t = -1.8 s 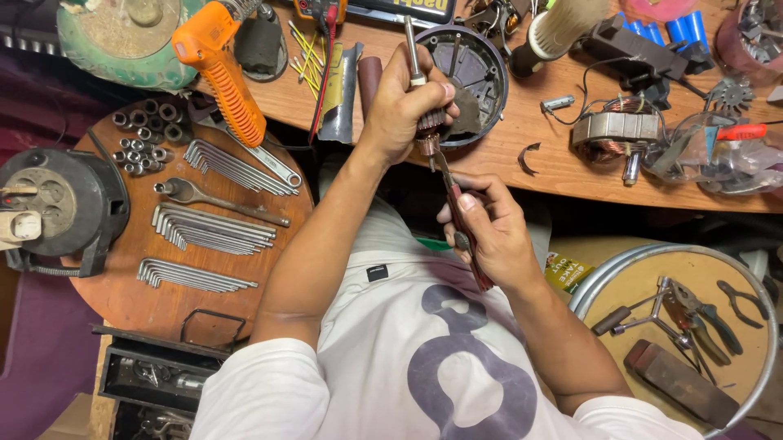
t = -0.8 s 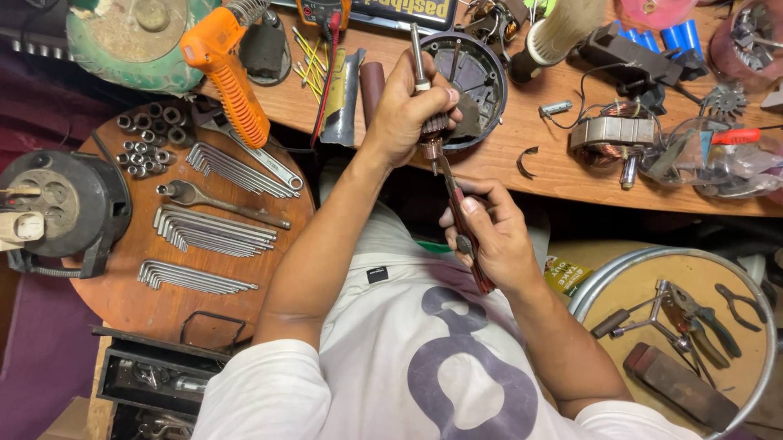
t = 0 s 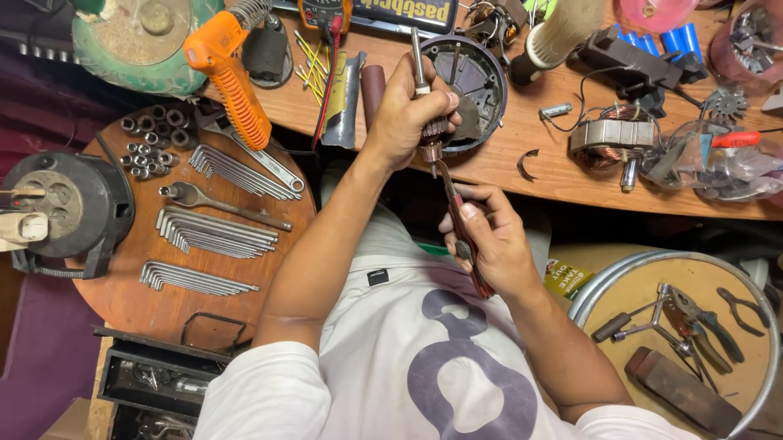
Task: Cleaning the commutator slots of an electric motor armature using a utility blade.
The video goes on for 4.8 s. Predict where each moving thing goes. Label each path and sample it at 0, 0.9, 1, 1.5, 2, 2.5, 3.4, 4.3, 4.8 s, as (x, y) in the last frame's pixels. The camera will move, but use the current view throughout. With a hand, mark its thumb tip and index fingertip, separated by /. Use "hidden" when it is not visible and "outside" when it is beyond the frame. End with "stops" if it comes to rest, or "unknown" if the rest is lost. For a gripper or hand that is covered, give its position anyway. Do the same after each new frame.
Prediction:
right hand: (466, 207)/(459, 197) (467, 208)/(461, 198) (466, 199)/(459, 189) (481, 217)/(473, 202) (478, 216)/(469, 200) (475, 214)/(467, 200) (471, 202)/(464, 193) stops

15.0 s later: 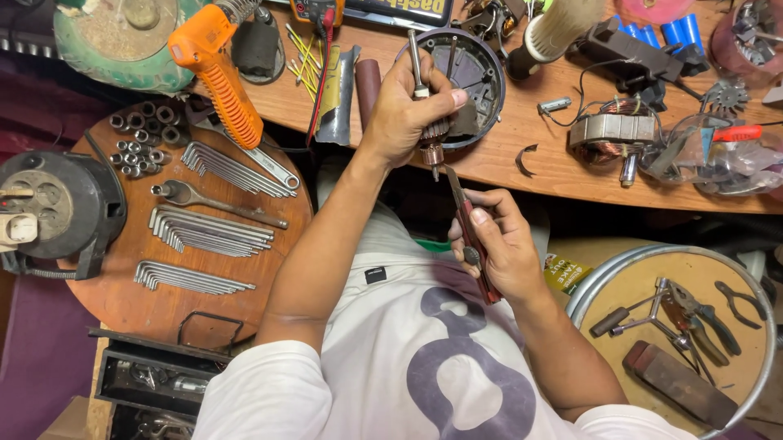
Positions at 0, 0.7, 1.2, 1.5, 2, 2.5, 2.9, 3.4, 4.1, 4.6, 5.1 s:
left hand: (464, 95)/(426, 80) (457, 94)/(430, 79) (455, 90)/(429, 75) (463, 94)/(429, 77) (461, 99)/(440, 89) (458, 98)/(431, 81) stops

